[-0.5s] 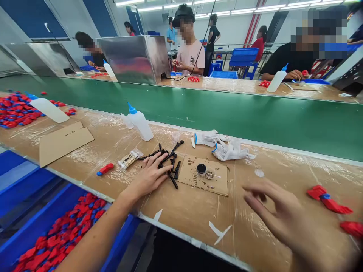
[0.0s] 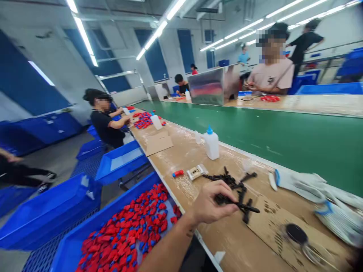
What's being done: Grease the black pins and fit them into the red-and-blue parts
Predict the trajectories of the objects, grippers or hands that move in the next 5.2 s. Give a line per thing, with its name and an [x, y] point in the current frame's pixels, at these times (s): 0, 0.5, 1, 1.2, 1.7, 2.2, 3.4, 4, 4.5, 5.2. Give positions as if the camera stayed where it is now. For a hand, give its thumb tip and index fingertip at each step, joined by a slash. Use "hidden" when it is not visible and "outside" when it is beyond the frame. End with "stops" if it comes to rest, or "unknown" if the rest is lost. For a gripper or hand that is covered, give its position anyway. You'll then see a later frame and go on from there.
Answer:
black pin: [234, 202] [256, 174] [264, 187] [265, 189] [270, 198] [279, 206] [306, 233] [309, 244] [313, 253] [313, 250]
cotton swab: [323, 261] [323, 261] [322, 254] [325, 251] [335, 253] [347, 252] [355, 247] hidden hidden outside
left hand: [236, 206]/[236, 199] [256, 156]/[267, 162] [271, 192]/[279, 187] [271, 195]/[280, 190] [273, 201]/[273, 203] [283, 210]/[285, 208] [312, 247]/[310, 246] unknown

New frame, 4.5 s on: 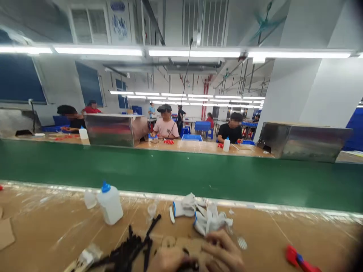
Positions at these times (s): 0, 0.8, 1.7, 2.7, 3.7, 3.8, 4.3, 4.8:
black pin: [188, 265] [187, 263] [189, 265] [186, 261] [188, 264] [189, 265] outside outside
cotton swab: hidden [199, 247] [200, 246] [199, 240] [201, 244] [201, 244] [201, 258] [199, 260]
left hand: [190, 267]/[194, 266] [189, 264]/[189, 265] [193, 265]/[193, 267] [189, 263]/[189, 263] [190, 265]/[191, 265] [191, 266]/[192, 267] outside outside
right hand: [206, 248]/[199, 239] [210, 244]/[198, 233] [204, 246]/[196, 236] [217, 223]/[212, 211] [213, 231]/[211, 226] [212, 236]/[208, 225] [208, 262]/[202, 252] [207, 263]/[204, 257]

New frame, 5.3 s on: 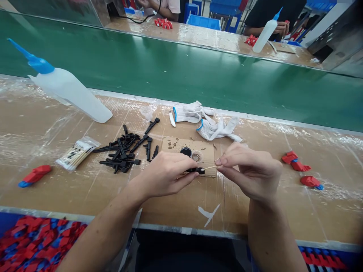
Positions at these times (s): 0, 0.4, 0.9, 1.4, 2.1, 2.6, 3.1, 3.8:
black pin: [195, 170] [195, 170] [189, 164] [164, 144] [165, 150] [187, 173] [212, 198] [223, 191]
cotton swab: [211, 167] [211, 169] [220, 161] [199, 160] stops
red-and-blue part: [311, 182] [311, 182] [311, 182] [311, 182] [311, 182] [311, 182] [320, 186] [260, 217]
left hand: [198, 173]/[198, 172] [197, 173]/[197, 173] [190, 165]/[191, 165] [168, 146]/[170, 145] [169, 150]/[172, 146] unknown
right hand: [218, 167]/[220, 166] [218, 169]/[220, 168] [225, 161]/[229, 158] [202, 164]/[199, 164] [319, 190]/[322, 183] [334, 200]/[332, 196] [314, 182]/[322, 181] [256, 220]/[247, 218]

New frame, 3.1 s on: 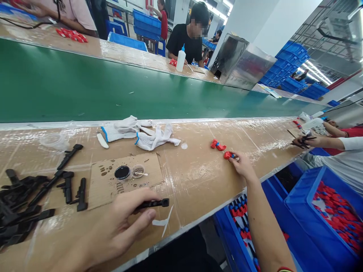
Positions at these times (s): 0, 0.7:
black pin: [151, 204] [163, 192]
red-and-blue part: [230, 156] [193, 196]
left hand: [151, 208]/[161, 200] [162, 197]/[170, 189]
right hand: [228, 155]/[232, 152] [188, 201]/[189, 203]

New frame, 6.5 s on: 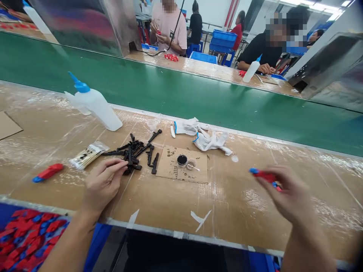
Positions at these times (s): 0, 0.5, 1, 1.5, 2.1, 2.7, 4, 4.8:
black pin: [132, 166] [151, 138] [162, 147] [168, 151] [178, 165] [179, 170] [179, 171] [177, 168]
cotton swab: [194, 168] [194, 168] [192, 161] [199, 160] [201, 161] [192, 166] [193, 166] [197, 162]
left hand: [124, 168]/[127, 164] [161, 146]/[161, 129] [167, 148]/[168, 144] [171, 153]/[175, 149] [182, 167]/[186, 166] [180, 172]/[182, 172] [180, 172]/[182, 173] [178, 168]/[178, 170]
right hand: [260, 176]/[262, 174] [202, 171]/[199, 169] [194, 159]/[194, 158] [199, 156]/[206, 154] [203, 158]/[213, 157] [195, 168]/[192, 162] [199, 167]/[195, 163] [203, 163]/[201, 159]

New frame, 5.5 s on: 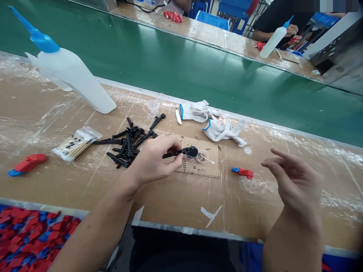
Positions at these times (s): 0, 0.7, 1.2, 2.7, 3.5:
black pin: [176, 153] [187, 163] [212, 182] [218, 200] [228, 210]
red-and-blue part: [243, 173] [245, 172] [253, 214] [241, 214] [235, 223]
left hand: [179, 152]/[179, 154] [192, 164]/[193, 164] [211, 199]/[217, 189] [232, 230]/[228, 194] [235, 237]/[218, 221]
right hand: [265, 163]/[269, 149] [248, 176]/[248, 167] [250, 200]/[252, 196] [249, 214]/[246, 198] [241, 203]/[228, 208]

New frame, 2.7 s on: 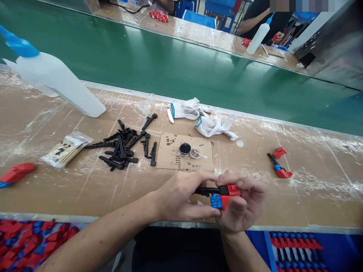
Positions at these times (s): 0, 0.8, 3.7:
black pin: [210, 190] [219, 199] outside
red-and-blue part: [282, 172] [282, 172] [276, 169]
red-and-blue part: [226, 198] [223, 208] outside
left hand: [223, 217]/[219, 184] [226, 222]/[211, 210] [282, 181]/[277, 170]
right hand: [236, 199]/[234, 186] [230, 191]/[219, 197] outside

